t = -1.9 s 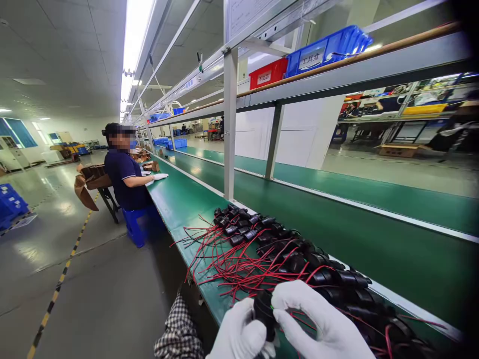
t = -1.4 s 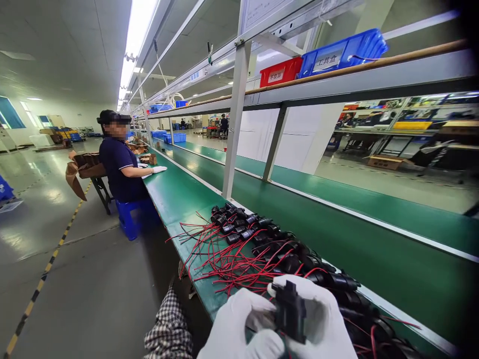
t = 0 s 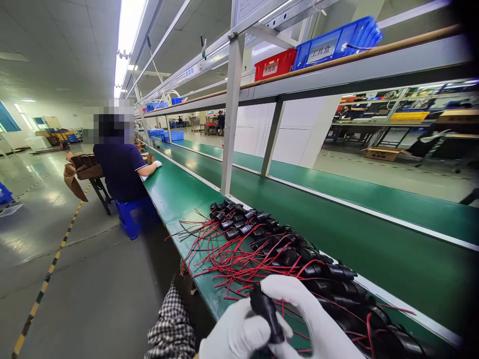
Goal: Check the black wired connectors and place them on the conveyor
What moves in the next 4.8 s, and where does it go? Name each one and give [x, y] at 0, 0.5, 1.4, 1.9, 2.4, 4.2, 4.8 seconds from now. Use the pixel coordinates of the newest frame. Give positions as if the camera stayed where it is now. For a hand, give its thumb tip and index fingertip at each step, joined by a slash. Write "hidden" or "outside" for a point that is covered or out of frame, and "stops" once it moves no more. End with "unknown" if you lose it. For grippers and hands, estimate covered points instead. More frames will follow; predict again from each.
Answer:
black connector with red-black wire: [266, 312] [274, 327] hidden hidden [255, 200] stops
black connector with red-black wire: hidden hidden hidden hidden [271, 216] [267, 291] [272, 306]
left hand: [265, 318]/[284, 325] outside/[283, 314] [259, 266]/[260, 283] [242, 283]/[236, 293] unknown

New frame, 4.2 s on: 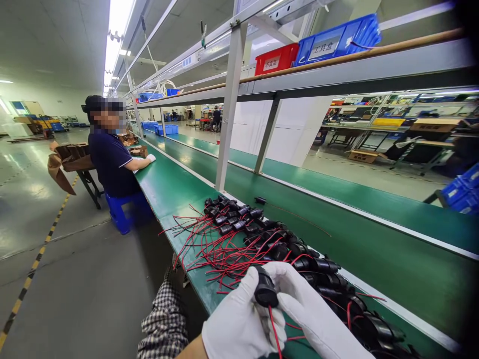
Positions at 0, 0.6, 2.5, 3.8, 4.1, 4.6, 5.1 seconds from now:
black connector with red-black wire: [264, 287] [269, 303] [245, 184] stops
black connector with red-black wire: hidden hidden hidden [265, 305] [268, 315] [263, 284] [269, 298]
right hand: [270, 286]/[261, 278] [278, 321]/[273, 279] [303, 219]/[308, 217] [278, 320]/[276, 292] [277, 328]/[274, 299] [267, 291]/[261, 278] [278, 311]/[269, 273]

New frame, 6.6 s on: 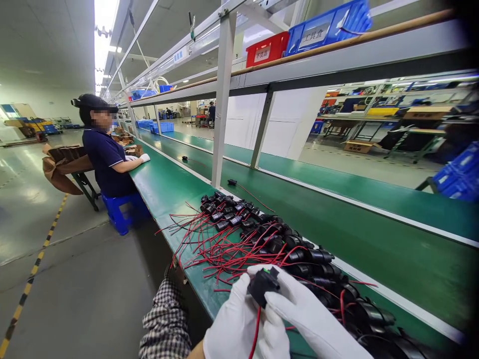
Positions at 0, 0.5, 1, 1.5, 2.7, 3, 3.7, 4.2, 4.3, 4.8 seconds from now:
black connector with red-black wire: [263, 285] [447, 172] [236, 197] stops
black connector with red-black wire: hidden hidden hidden [238, 205] hidden hidden [237, 272] [242, 270] [242, 271] [247, 288]
left hand: [245, 270]/[273, 314] [237, 259]/[239, 267] [237, 268]/[220, 278] [217, 270]/[223, 285] [246, 304]/[247, 302] unknown
right hand: [256, 287]/[249, 277] [431, 206]/[415, 199] [296, 208]/[298, 203] [236, 205]/[241, 202] unknown

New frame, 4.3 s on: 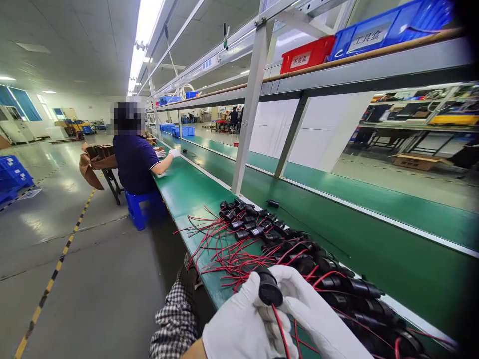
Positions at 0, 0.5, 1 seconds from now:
black connector with red-black wire: [269, 287] [275, 307] [281, 321]
left hand: [246, 272]/[279, 308] [287, 328]/[279, 305] [289, 345]/[284, 303]
right hand: [282, 293]/[266, 281] [290, 341]/[274, 284] [288, 327]/[270, 292]

